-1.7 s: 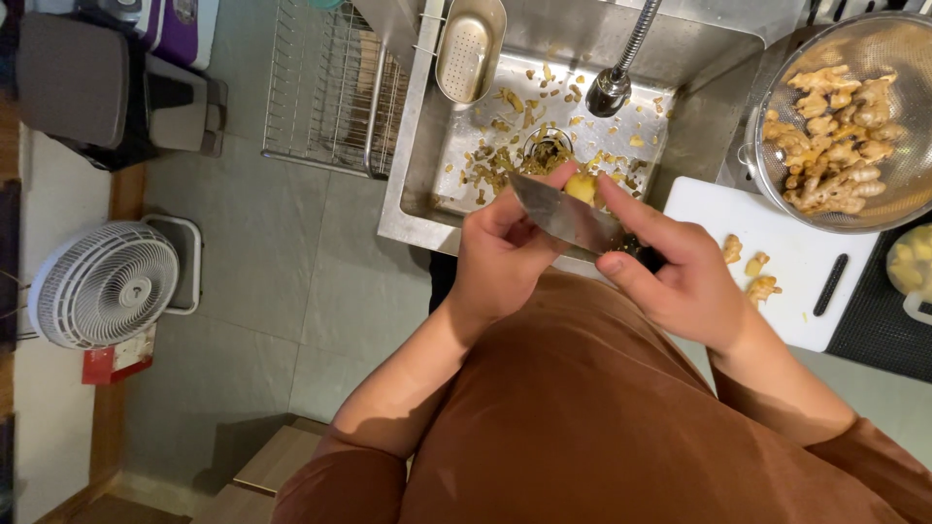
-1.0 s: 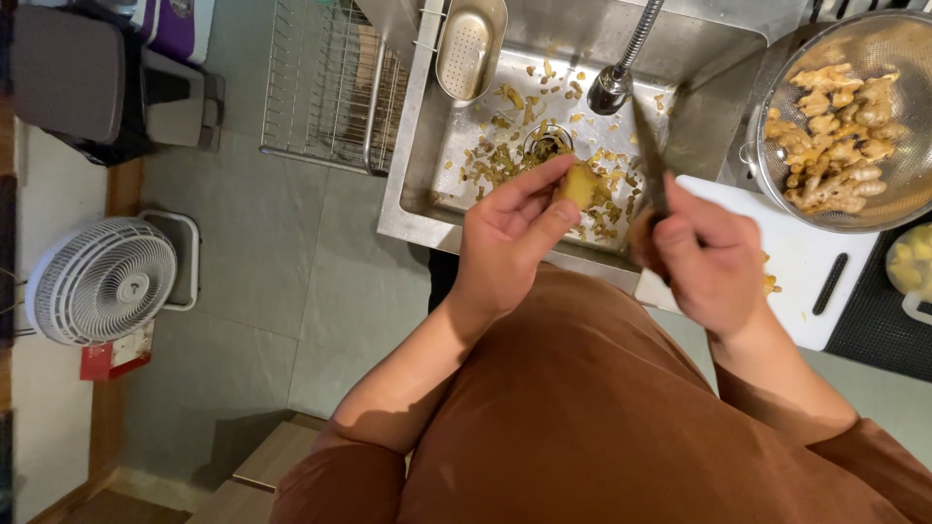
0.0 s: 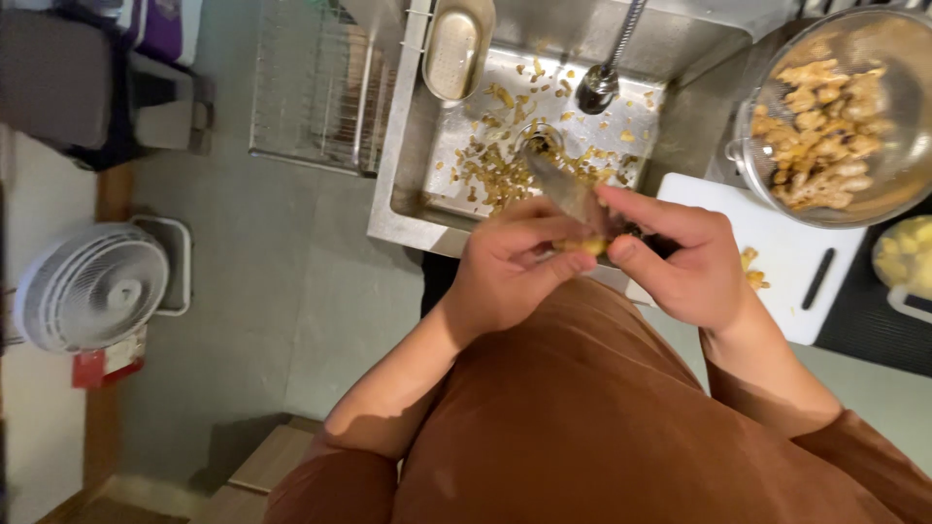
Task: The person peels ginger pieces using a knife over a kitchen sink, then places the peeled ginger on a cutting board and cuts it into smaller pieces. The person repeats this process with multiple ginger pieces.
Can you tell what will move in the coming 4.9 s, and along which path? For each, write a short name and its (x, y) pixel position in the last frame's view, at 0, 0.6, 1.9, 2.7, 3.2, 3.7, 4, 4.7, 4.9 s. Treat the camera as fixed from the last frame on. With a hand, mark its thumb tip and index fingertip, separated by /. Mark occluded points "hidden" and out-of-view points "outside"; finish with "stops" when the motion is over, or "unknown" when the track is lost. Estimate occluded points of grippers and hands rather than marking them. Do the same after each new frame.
kitchen knife with black handle: (580, 201) (576, 240) (600, 179) (572, 196) (623, 167) (582, 210) (549, 245) (541, 245) (540, 244)
mostly peeled yellow ginger chunk: (582, 243) (567, 202) (537, 207) (556, 227) (548, 209) (544, 196) (547, 200) (541, 209) (542, 208)
left hand: (591, 258)/(590, 234) (549, 229)/(553, 183) (535, 227)/(532, 185) (575, 239)/(562, 208) (537, 222)/(535, 180) (529, 207)/(535, 161) (541, 238)/(544, 168) (553, 251)/(537, 193) (559, 258)/(540, 186)
right hand: (615, 246)/(608, 194) (606, 274)/(600, 198) (637, 219)/(636, 143) (603, 254)/(585, 204) (646, 209)/(596, 177) (613, 245)/(614, 165) (582, 279)/(572, 204) (573, 277)/(574, 226) (577, 279)/(578, 228)

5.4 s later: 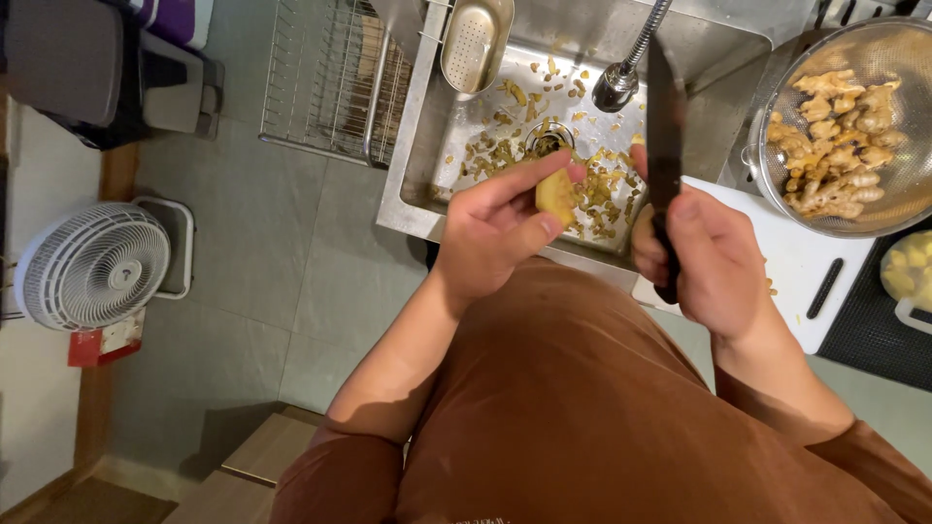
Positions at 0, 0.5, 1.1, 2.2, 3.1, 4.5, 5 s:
kitchen knife with black handle: (664, 157) (570, 239) (568, 214) (575, 224) (567, 255) (654, 160) (576, 225)
mostly peeled yellow ginger chunk: (555, 196) (570, 194) (582, 185) (575, 184) (560, 207) (557, 184) (577, 185)
left hand: (566, 223)/(559, 160) (570, 239)/(569, 174) (588, 227)/(569, 199) (573, 226)/(570, 167) (566, 232)/(549, 181) (556, 205)/(554, 149) (578, 221)/(578, 168)
right hand: (684, 191)/(632, 226) (603, 266)/(599, 186) (594, 256)/(603, 198) (604, 261)/(603, 186) (601, 281)/(589, 219) (672, 196)/(628, 229) (607, 260)/(601, 179)

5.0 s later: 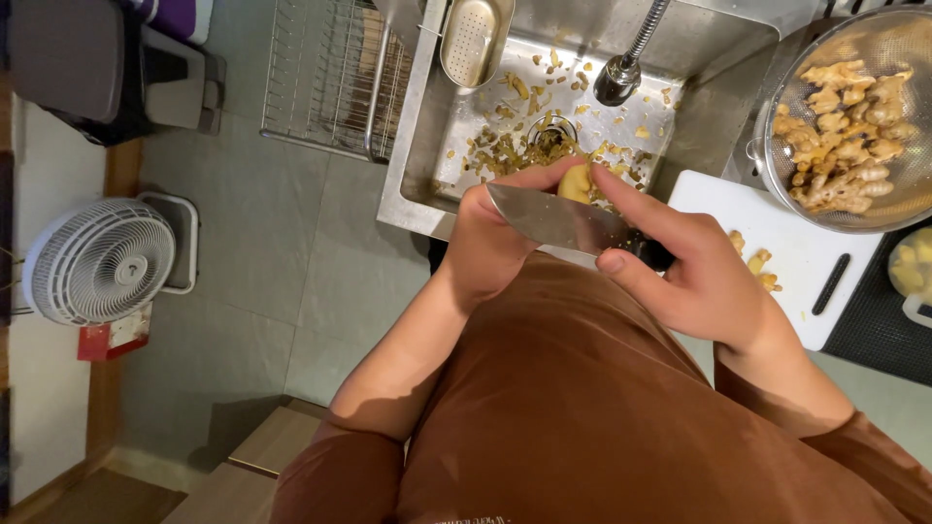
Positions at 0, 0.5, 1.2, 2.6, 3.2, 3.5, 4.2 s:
kitchen knife with black handle: (575, 224) (569, 212) (667, 148) (574, 211) (562, 265) (560, 256) (571, 245)
mostly peeled yellow ginger chunk: (577, 183) (578, 186) (577, 182) (594, 190) (582, 207) (581, 209) (590, 207)
left hand: (577, 220)/(578, 166) (569, 215)/(567, 176) (573, 196)/(578, 153) (593, 202)/(594, 197) (576, 237)/(576, 175) (572, 244)/(576, 189) (592, 244)/(582, 195)
right hand: (607, 260)/(601, 177) (600, 254)/(591, 184) (682, 190)/(623, 207) (607, 255)/(609, 194) (589, 285)/(598, 217) (593, 282)/(598, 225) (594, 275)/(610, 216)

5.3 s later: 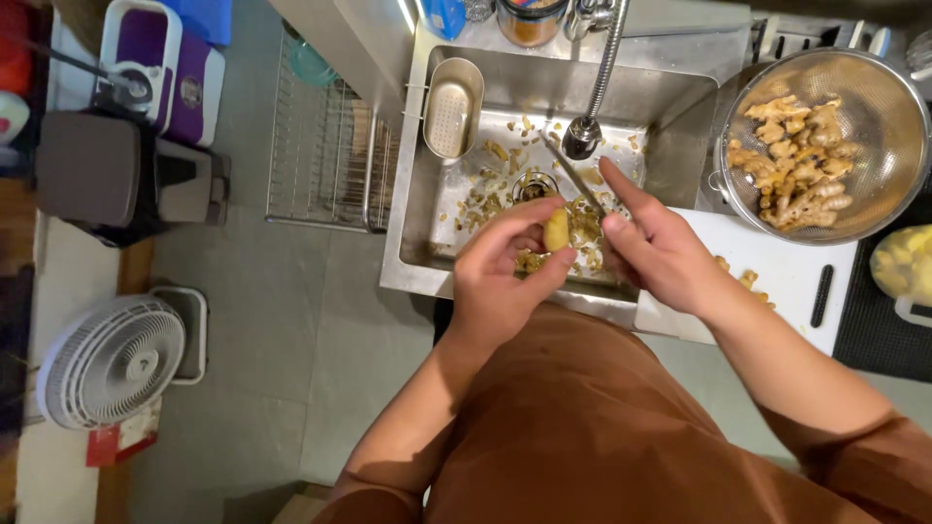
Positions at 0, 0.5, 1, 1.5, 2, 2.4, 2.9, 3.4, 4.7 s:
kitchen knife with black handle: (582, 188) (660, 213) (701, 329) (723, 330) (711, 318) (695, 316) (688, 306) (746, 374) (803, 375)
mostly peeled yellow ginger chunk: (556, 230) (572, 200) (637, 295) (716, 285) (711, 282) (707, 283) (705, 288) hidden hidden
tapered brown-skinned ginger piece: (721, 263) (721, 263) (721, 263) (721, 263) (721, 263) (721, 263) (721, 263) (721, 263) (722, 285)
left hand: (576, 254)/(550, 206) (588, 225)/(572, 171) (628, 311)/(646, 279) (712, 303)/(716, 279) (704, 293)/(708, 289) (698, 292)/(700, 288) (697, 294)/(700, 282) (695, 293)/(698, 291) (745, 300)/(746, 282)
right hand: (612, 220)/(593, 176) (642, 263)/(655, 197) (679, 360)/(689, 355) (713, 365)/(717, 365) (709, 352)/(711, 363) (693, 348)/(698, 364) (685, 338)/(691, 352) (756, 415)/(758, 427) (793, 411)/(788, 412)

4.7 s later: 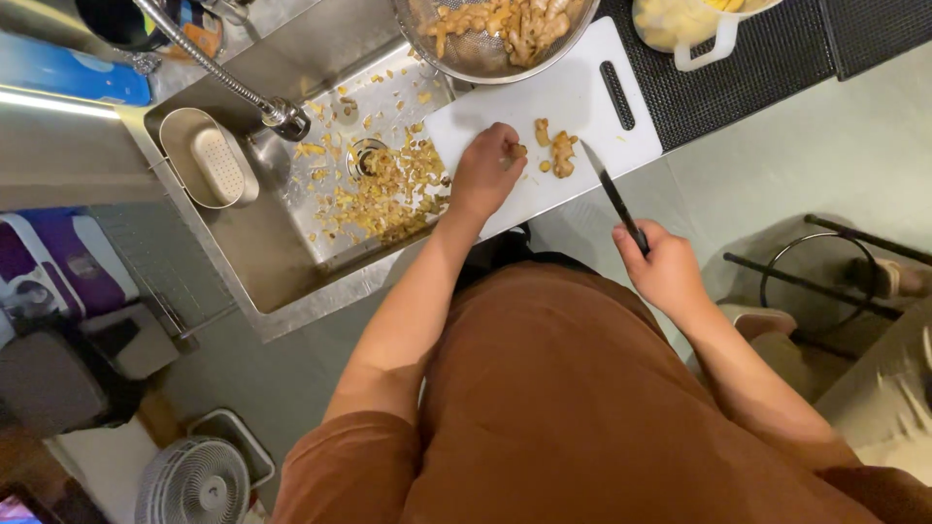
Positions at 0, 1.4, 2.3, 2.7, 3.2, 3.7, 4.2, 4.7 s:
kitchen knife with black handle: (612, 192) (248, 251) (217, 291) (220, 288) (204, 256) (177, 278) (181, 281) (201, 253)
tapered brown-skinned ginger piece: (517, 151) (291, 214) (213, 251) (222, 256) (222, 247) (230, 233) (220, 244) hidden
left hand: (523, 159)/(513, 142) (242, 240)/(223, 203) (153, 290)/(140, 247) (169, 296)/(142, 257) (168, 282)/(152, 240) (181, 280)/(156, 222) (168, 285)/(133, 239) (180, 279)/(155, 266)
right hand: (617, 233)/(622, 233) (287, 296)/(258, 241) (248, 323)/(224, 256) (247, 321)/(233, 264) (237, 294)/(197, 224) (218, 307)/(179, 234) (209, 319)/(185, 247) (232, 303)/(215, 236)

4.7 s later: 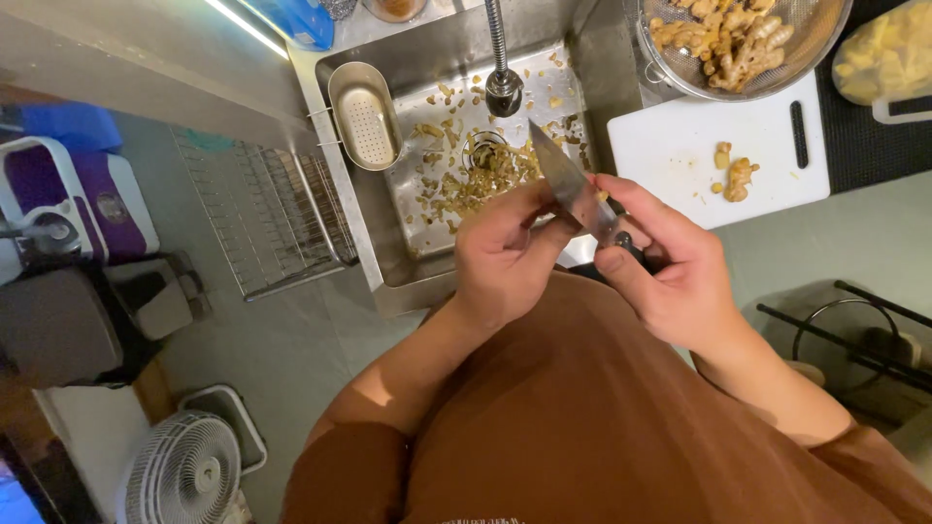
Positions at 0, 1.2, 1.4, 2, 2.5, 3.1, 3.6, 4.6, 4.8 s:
kitchen knife with black handle: (580, 195) (567, 222) (568, 238) (569, 216) (570, 217) (608, 159) (573, 208) (539, 252) (542, 262)
tapered brown-skinned ginger piece: hidden (562, 189) (564, 198) (572, 200) (577, 203) (545, 202) (550, 203) (559, 206) (564, 216)
left hand: (586, 215)/(578, 197) (545, 215)/(542, 171) (553, 225)/(551, 179) (560, 229)/(551, 182) (564, 235)/(563, 195) (526, 211)/(529, 168) (543, 223)/(547, 157) (555, 250)/(560, 171) (546, 270)/(559, 181)
right hand: (601, 252)/(610, 180) (605, 264)/(599, 194) (605, 275)/(598, 204) (608, 267)/(596, 213) (604, 275)/(589, 210) (637, 206)/(605, 174) (611, 244)/(606, 176) (575, 281)/(579, 227) (569, 289)/(579, 217)

